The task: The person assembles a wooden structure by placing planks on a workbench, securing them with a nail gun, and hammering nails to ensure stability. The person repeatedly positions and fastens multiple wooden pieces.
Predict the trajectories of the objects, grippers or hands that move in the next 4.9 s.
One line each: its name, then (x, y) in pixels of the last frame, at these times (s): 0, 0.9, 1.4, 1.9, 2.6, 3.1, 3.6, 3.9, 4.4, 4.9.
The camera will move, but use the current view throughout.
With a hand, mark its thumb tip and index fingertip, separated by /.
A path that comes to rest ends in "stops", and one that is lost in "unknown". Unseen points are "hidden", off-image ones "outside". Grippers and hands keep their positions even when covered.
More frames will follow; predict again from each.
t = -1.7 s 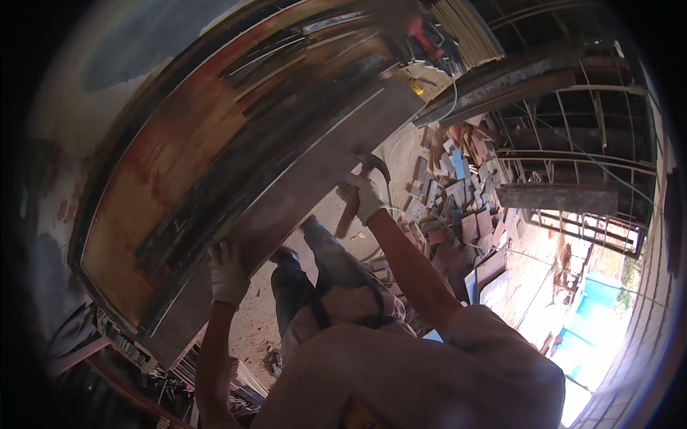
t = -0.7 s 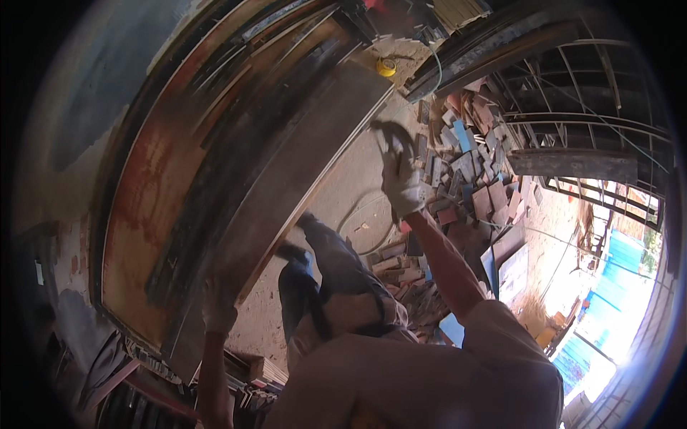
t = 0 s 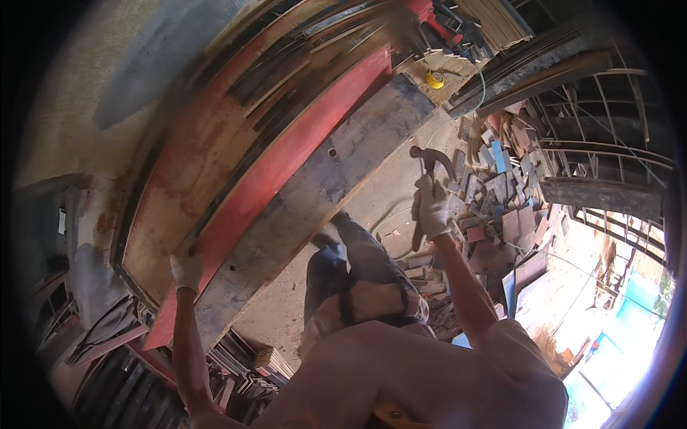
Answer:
claw hammer: (426, 182) (431, 244) (437, 194) (438, 118) (397, 138) (376, 165) (365, 178) (346, 198) (326, 211) (323, 213)
long red plank with brown reverse: (263, 177) (290, 187) (298, 188) (313, 174) (312, 182) stops
left hand: (192, 252)/(194, 238) (220, 254)/(215, 263) (263, 239)/(235, 224) (270, 231)/(241, 221) unknown
right hand: (424, 176)/(417, 186) (432, 238)/(422, 249) (424, 192)/(429, 192) (425, 122)/(421, 125) (385, 155)/(375, 135) (370, 173)/(366, 158) (355, 187)/(356, 173) (343, 218)/(338, 204) (325, 223)/(324, 206) (318, 226)/(325, 213)

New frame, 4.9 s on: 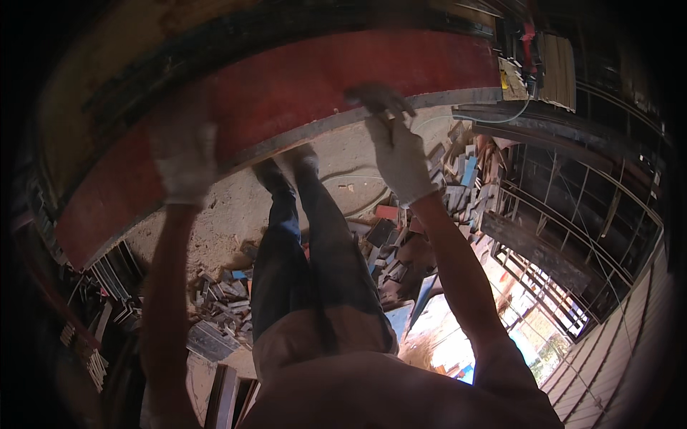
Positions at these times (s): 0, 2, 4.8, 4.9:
claw hammer: (384, 109) (218, 187) (186, 207) (201, 195)
long red plank with brown reverse: (274, 97) (274, 97) (172, 152) (172, 155)
left hand: (211, 127)/(180, 99) (166, 134)/(143, 118) (75, 225)/(64, 236) (73, 225)/(64, 225)
right hand: (373, 120)/(378, 113) (218, 194)/(221, 167) (174, 216)/(177, 188) (188, 218)/(201, 202)

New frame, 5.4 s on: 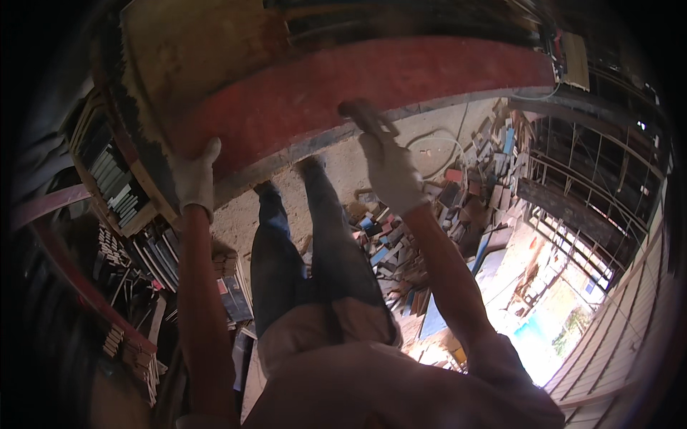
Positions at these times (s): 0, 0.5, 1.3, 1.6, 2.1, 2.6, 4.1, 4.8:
claw hammer: (370, 121) (438, 120) (403, 152) (340, 149) (332, 150) (344, 148) (332, 153) (298, 155)
long red plank with brown reverse: (370, 77) (354, 82) (347, 83) (349, 81) (367, 83) (358, 80) (361, 77) (380, 79)
left hand: (216, 134)/(185, 134) (214, 137)/(185, 138) (223, 137)/(186, 139) (223, 138)/(195, 138) (230, 127)/(199, 125) (228, 135)/(199, 136) (248, 161)/(207, 146) (244, 155)/(195, 153)
right hand: (368, 134)/(372, 124) (390, 157)/(380, 149) (343, 184)/(340, 176) (304, 184)/(312, 170) (330, 177)/(342, 170) (312, 179)/(318, 166) (314, 183)/(322, 169) (294, 180)/(313, 163)

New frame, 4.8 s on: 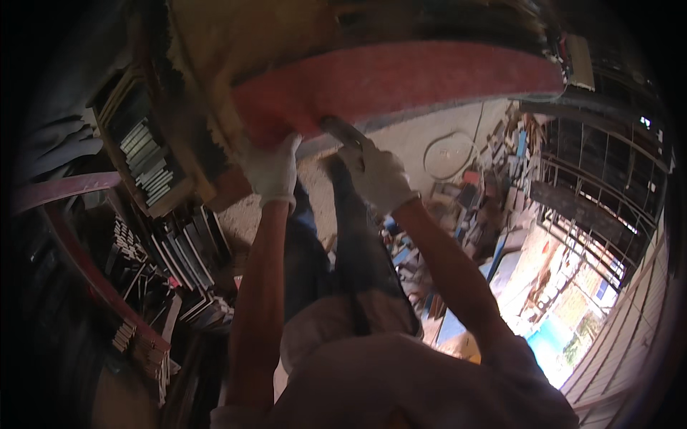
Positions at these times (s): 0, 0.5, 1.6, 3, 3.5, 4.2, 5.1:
claw hammer: (347, 136) (457, 152) (442, 120) (529, 102) (526, 108) (508, 54) (497, 26)
long red plank with brown reverse: (413, 75) (428, 69) (414, 79) (445, 77) (445, 77) (445, 77) (425, 69)
left hand: (294, 133)/(240, 131) (374, 87)/(341, 56) (380, 108)/(361, 56) (337, 135)/(321, 107) (454, 126)/(450, 96) (418, 131)/(414, 100) (431, 85)/(419, 92)
right hand: (344, 158)/(359, 145) (446, 160)/(445, 136) (437, 135)/(441, 137) (521, 108)/(521, 104) (521, 116)/(516, 113) (509, 61)/(512, 64) (494, 50)/(497, 56)

